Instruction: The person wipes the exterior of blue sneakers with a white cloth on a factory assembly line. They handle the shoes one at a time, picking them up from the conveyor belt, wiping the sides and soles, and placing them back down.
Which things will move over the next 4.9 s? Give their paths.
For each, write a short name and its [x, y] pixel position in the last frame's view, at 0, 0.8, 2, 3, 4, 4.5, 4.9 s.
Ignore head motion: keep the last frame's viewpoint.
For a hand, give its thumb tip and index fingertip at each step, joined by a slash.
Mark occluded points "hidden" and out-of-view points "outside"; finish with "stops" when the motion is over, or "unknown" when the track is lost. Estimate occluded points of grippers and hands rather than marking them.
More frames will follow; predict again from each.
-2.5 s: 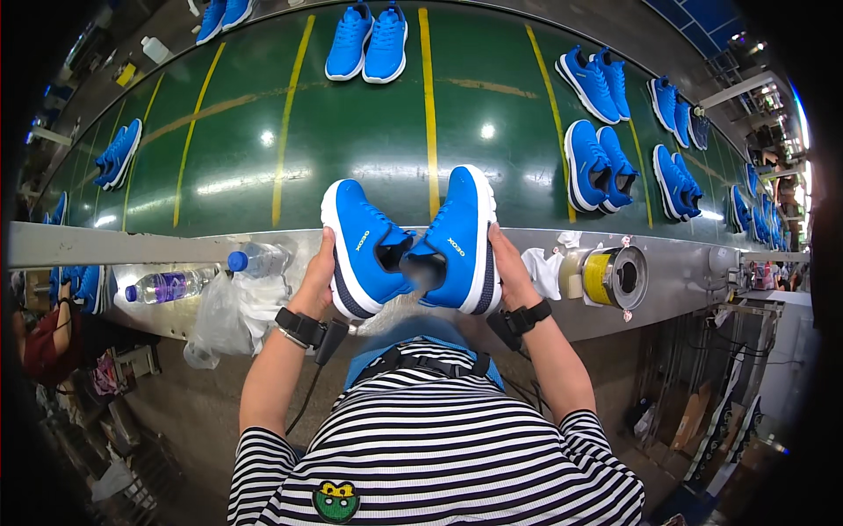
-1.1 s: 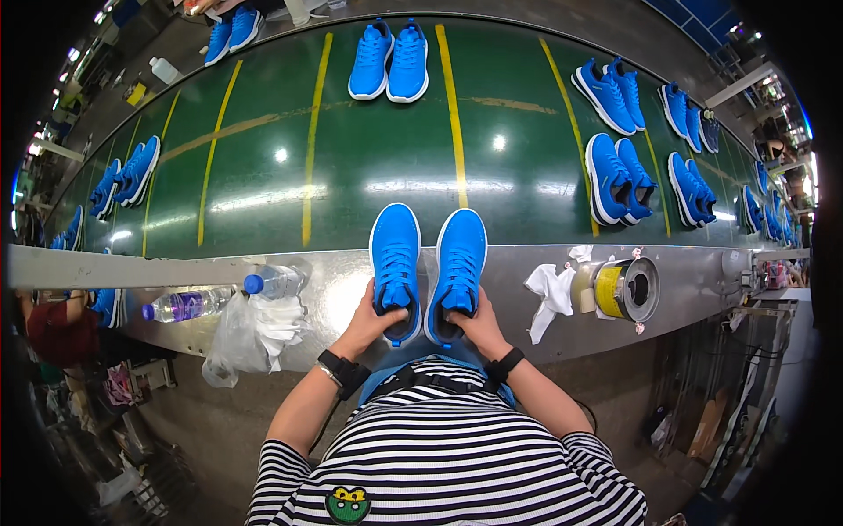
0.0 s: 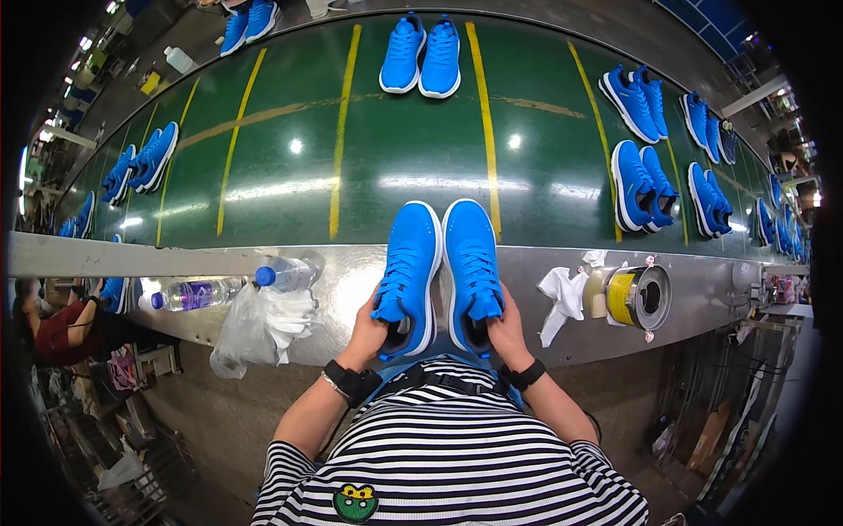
blue sneaker: [410, 276] [403, 284] [400, 288] [392, 286] [391, 290] [394, 291] [403, 317]
white cloth: [557, 289] [557, 289] [557, 289] [550, 282] [650, 302] [656, 298] [578, 307]
left hand: [394, 309]/[388, 280] [392, 321]/[385, 292] [397, 288]/[379, 265] [399, 313]/[366, 267] [390, 314]/[370, 267] [394, 318]/[374, 273] [401, 322]/[390, 284]
right hand: [484, 306]/[495, 279] [481, 318]/[485, 290] [512, 309]/[510, 303] [550, 283]/[556, 282] [645, 305]/[647, 301] [654, 300]/[654, 296] [594, 281]/[596, 272]

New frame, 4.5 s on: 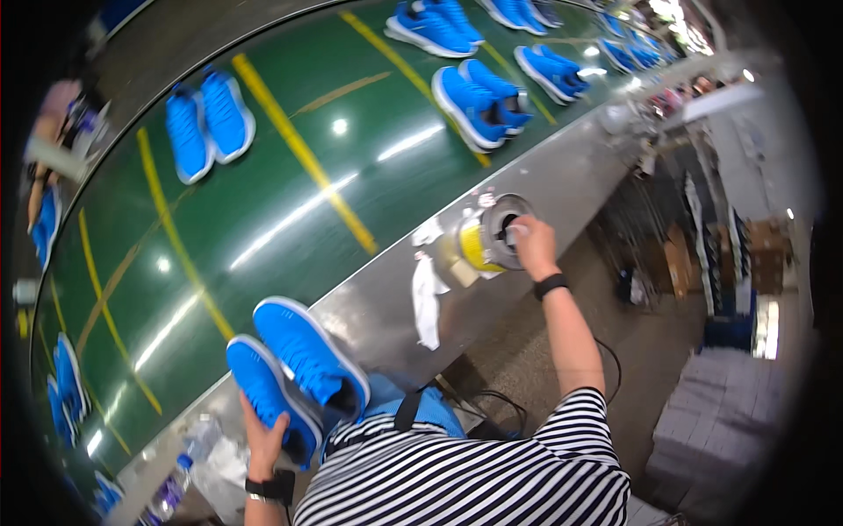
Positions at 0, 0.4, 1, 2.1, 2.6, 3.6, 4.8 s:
blue sneaker: [270, 394] [279, 426] [282, 438] [284, 436] [289, 434] [281, 380] [277, 311]
blue sneaker: [312, 355] [312, 355] [312, 355] [312, 355] [312, 355] [312, 355] [314, 279]
white cloth: [515, 231] [399, 348] [268, 400] [265, 395] [279, 401] [424, 307] [424, 307]
left hand: [285, 417]/[246, 390] [280, 434]/[258, 398] [285, 445]/[264, 411] [290, 444]/[264, 411] [293, 444]/[269, 411] [305, 391]/[254, 373] [297, 366]/[265, 352]
right hand: [518, 228]/[517, 223] [401, 305]/[398, 293] [275, 397]/[268, 392] [271, 389]/[269, 390] [284, 396]/[280, 395] [388, 403]/[370, 388] [345, 364]/[334, 337]

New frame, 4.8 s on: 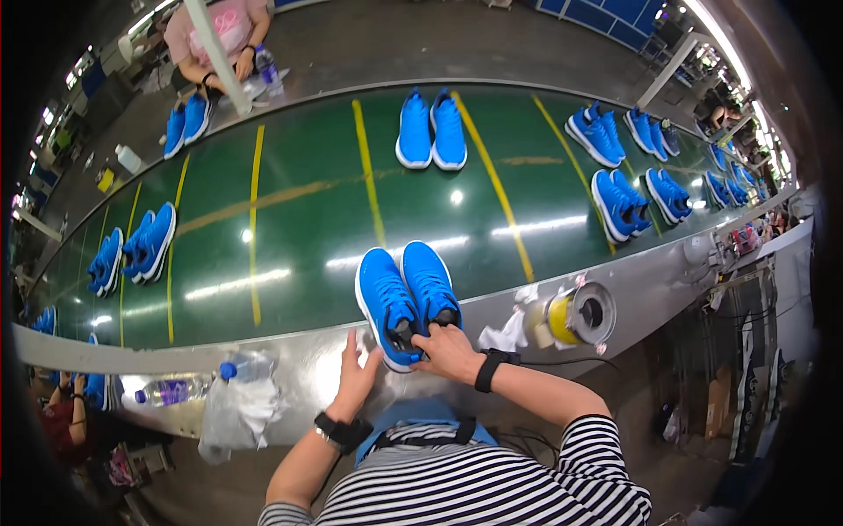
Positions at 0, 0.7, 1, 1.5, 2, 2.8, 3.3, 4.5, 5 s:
blue sneaker: [386, 302] [463, 219] stops
blue sneaker: [431, 289] [510, 217] stops
blue sneaker: [138, 242] [138, 242] [138, 242] [144, 236] [135, 260] [194, 497] [319, 364] [328, 361] [335, 362]
blue sneaker: [157, 242] [157, 242] [157, 242] [169, 229] [159, 251] [216, 507] [372, 352] [394, 349] [402, 352]
left hand: [379, 350]/[353, 331] [226, 458]/[226, 457] [144, 369]/[137, 359] [170, 260]/[168, 242] [168, 285]/[162, 268] outside/[213, 518] [379, 421]/[371, 402] [328, 393]/[335, 370] [335, 389]/[341, 370]
right hand: [416, 367]/[419, 342] [405, 280]/[397, 247] [166, 345]/[148, 274] [106, 379]/[112, 330] [110, 370]/[112, 327] [239, 367]/[222, 334] [385, 407]/[397, 365] [416, 378]/[408, 365] [420, 380]/[415, 364]

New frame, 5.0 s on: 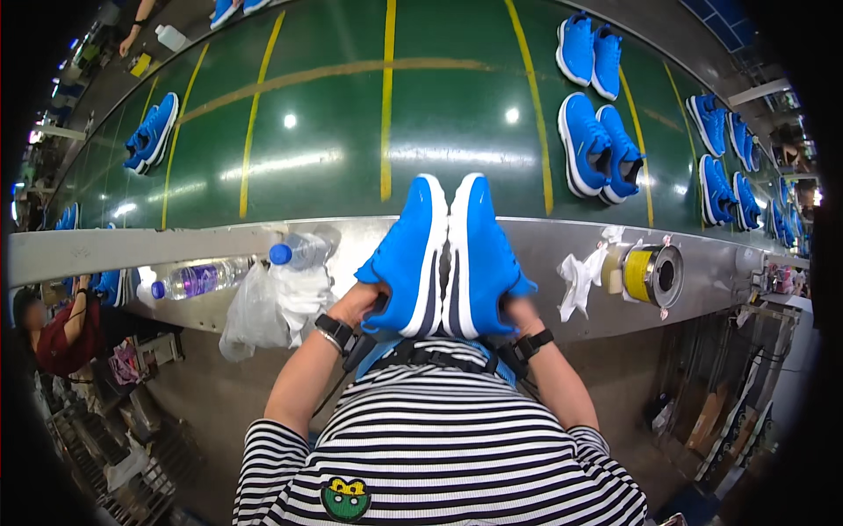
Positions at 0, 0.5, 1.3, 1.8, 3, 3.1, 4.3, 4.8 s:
blue sneaker: [410, 258] [408, 258] [408, 260] [417, 270] [402, 265] [402, 266] [393, 247] [393, 247]
blue sneaker: [479, 258] [492, 266] [497, 262] [474, 269] [472, 256] [472, 257] [486, 237] [492, 240]
left hand: [395, 288]/[403, 267] [385, 284]/[392, 272] [390, 296]/[395, 259] [400, 296]/[383, 255] [380, 241]/[388, 238] [379, 241]/[388, 239] [361, 225]/[382, 234] [363, 228]/[383, 232]
right hand: [488, 292]/[485, 273] [501, 293]/[498, 271] [520, 310]/[525, 266] [490, 301]/[513, 266] [501, 254]/[498, 238] [501, 254]/[497, 237] [519, 235]/[507, 230] [527, 241]/[512, 235]

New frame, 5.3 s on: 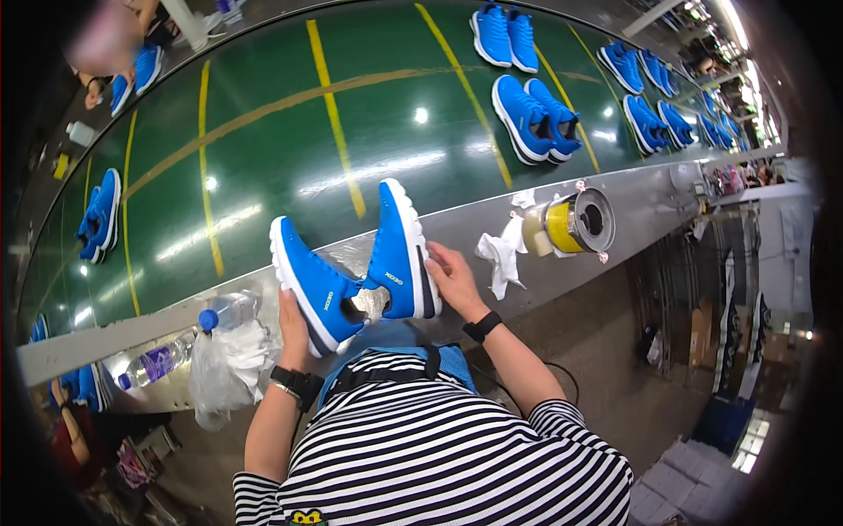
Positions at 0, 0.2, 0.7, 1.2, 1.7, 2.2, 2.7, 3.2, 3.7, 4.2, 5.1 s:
blue sneaker: [314, 284] [309, 286] [301, 292] [294, 291] [310, 281] [326, 274] stops
white cloth: [497, 258] [488, 248] [554, 257] [581, 222] [575, 252] [338, 333] [335, 330] [336, 333] [338, 339] [335, 341] [328, 322]
left hand: [284, 291]/[291, 281] [279, 294]/[288, 286] [273, 298]/[286, 290] [269, 316]/[280, 308] [289, 314]/[295, 307] [308, 301]/[298, 282] [312, 304]/[300, 282] stops
right hand: [432, 262]/[437, 243] [479, 252]/[486, 241] [561, 235]/[559, 230] [581, 223]/[580, 221] [581, 242]/[579, 238] [333, 326]/[334, 322] [332, 327]/[334, 327] [333, 327]/[333, 327] [334, 330]/[334, 330] [331, 333]/[333, 334] [328, 322]/[329, 323]

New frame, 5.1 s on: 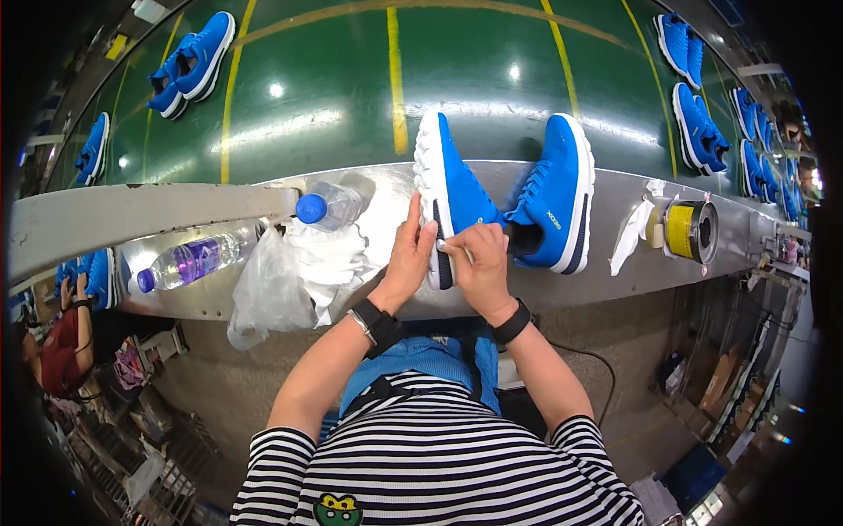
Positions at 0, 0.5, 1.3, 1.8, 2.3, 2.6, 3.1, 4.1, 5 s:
white cloth: [458, 250] [460, 269] [443, 154] [485, 267] [467, 254] [463, 256] [441, 250] [462, 251] [463, 257]
right hand: [452, 250]/[454, 251] [453, 260]/[455, 262] [448, 160]/[452, 160] [463, 278]/[466, 278] [447, 260]/[450, 259] [450, 259]/[451, 259] [447, 252]/[447, 251] [449, 249]/[457, 252] [451, 249]/[459, 252]

